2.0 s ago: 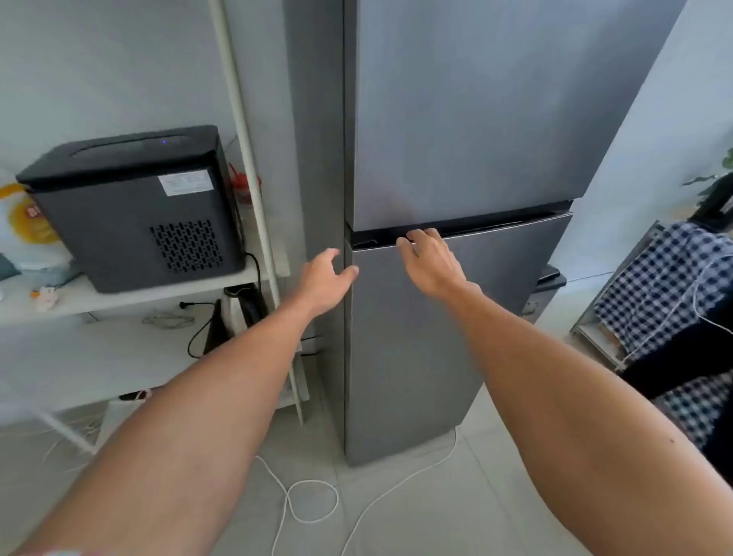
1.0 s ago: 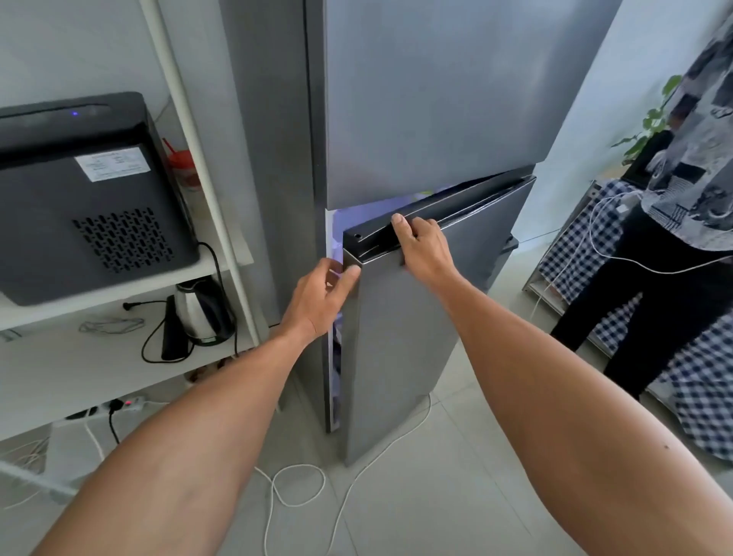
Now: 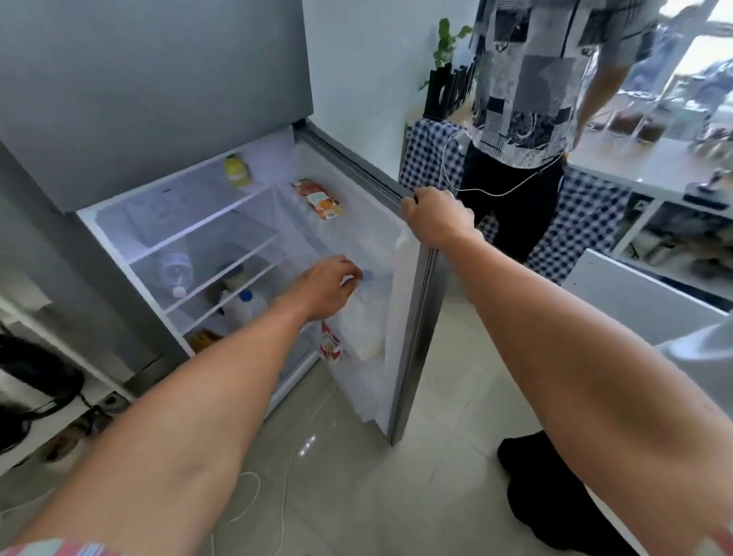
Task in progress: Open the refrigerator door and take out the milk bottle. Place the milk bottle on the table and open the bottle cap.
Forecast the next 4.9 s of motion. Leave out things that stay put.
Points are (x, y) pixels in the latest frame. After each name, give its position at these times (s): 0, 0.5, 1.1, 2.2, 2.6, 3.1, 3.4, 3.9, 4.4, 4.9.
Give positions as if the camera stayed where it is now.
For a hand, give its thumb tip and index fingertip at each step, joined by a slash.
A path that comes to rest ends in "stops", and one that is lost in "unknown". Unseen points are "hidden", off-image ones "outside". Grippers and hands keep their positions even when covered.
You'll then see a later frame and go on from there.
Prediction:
gray lower refrigerator door: (361, 281) (360, 256) (353, 247) (295, 315) (191, 338) (171, 300) (185, 286) (167, 302) stops
white plastic milk bottle: (364, 319) (364, 319) (370, 310) (213, 346) (91, 359) (14, 334) (27, 316) (33, 310) (49, 302) (192, 308)
blue bottle cap: (365, 276) (365, 276) (352, 274) (181, 288) (36, 297) outside outside outside outside (158, 232)
left hand: (355, 277)/(361, 277) (367, 274)/(364, 279) (352, 287)/(369, 298) (187, 290)/(207, 306) (76, 297)/(102, 326) outside outside/(5, 303) outside/(2, 301) (4, 238)/(10, 278) (195, 229)/(181, 273)
right hand: (413, 200)/(419, 212) (437, 185)/(449, 195) (428, 189)/(445, 202) (319, 238)/(320, 248) (178, 264)/(209, 233) (144, 261)/(121, 225) (136, 256)/(105, 218) (127, 268)/(127, 266) (135, 287)/(119, 316) (277, 292)/(265, 316)

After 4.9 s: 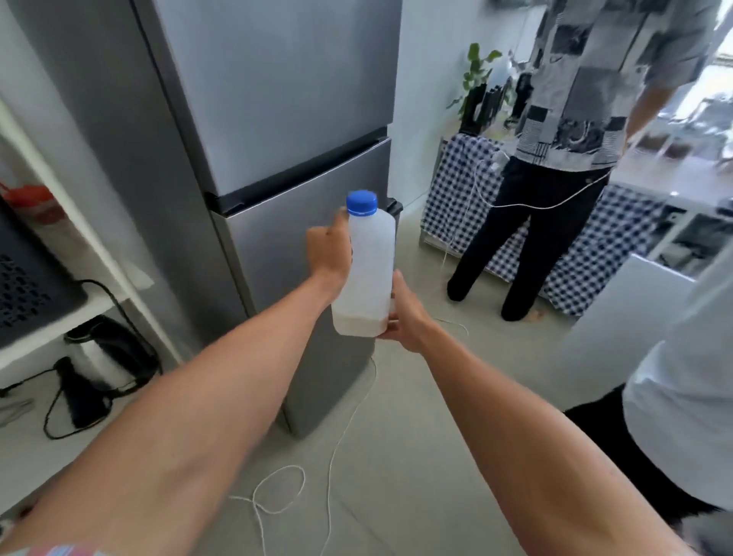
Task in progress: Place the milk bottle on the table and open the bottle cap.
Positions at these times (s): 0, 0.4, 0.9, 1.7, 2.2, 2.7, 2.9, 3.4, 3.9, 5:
white plastic milk bottle: (364, 271) (531, 322) outside hidden hidden hidden hidden hidden hidden hidden
blue bottle cap: (362, 202) (558, 247) outside hidden hidden hidden hidden hidden hidden hidden
left hand: (347, 210)/(340, 245) (533, 254)/(530, 291) outside unknown
right hand: (394, 271)/(374, 295) (567, 332)/(528, 349) outside unknown

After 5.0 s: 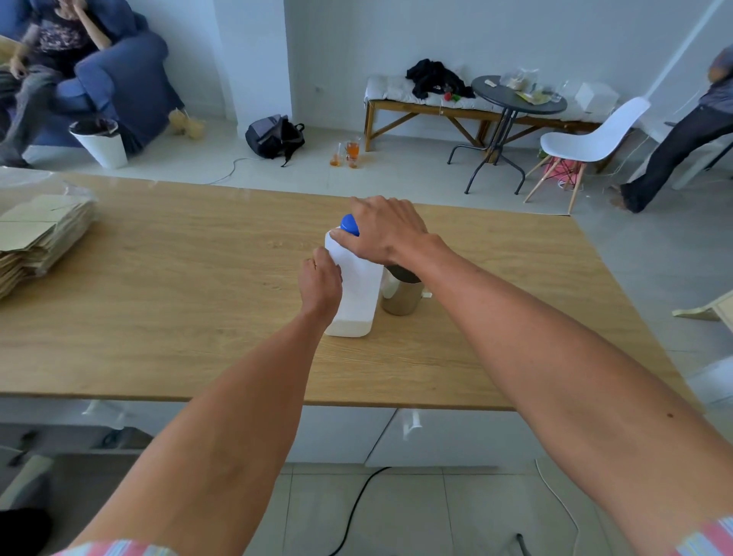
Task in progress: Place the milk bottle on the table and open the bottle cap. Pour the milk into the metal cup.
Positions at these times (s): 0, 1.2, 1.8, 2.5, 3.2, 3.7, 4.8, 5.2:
white plastic milk bottle: (353, 284) (355, 280) (355, 279) (356, 282) (346, 299) (348, 304) (332, 290) (331, 287)
blue bottle cap: (352, 225) (399, 333) stops
left hand: (321, 259)/(325, 273) (324, 260)/(321, 272) (324, 260)/(323, 273) (330, 253)/(325, 273) (360, 241)/(352, 261) (367, 255)/(363, 274) (373, 255)/(368, 266) (373, 254)/(368, 264)
right hand: (335, 229)/(362, 223) (389, 340)/(400, 327) (440, 272)/(431, 279) (418, 302)/(410, 303) stops

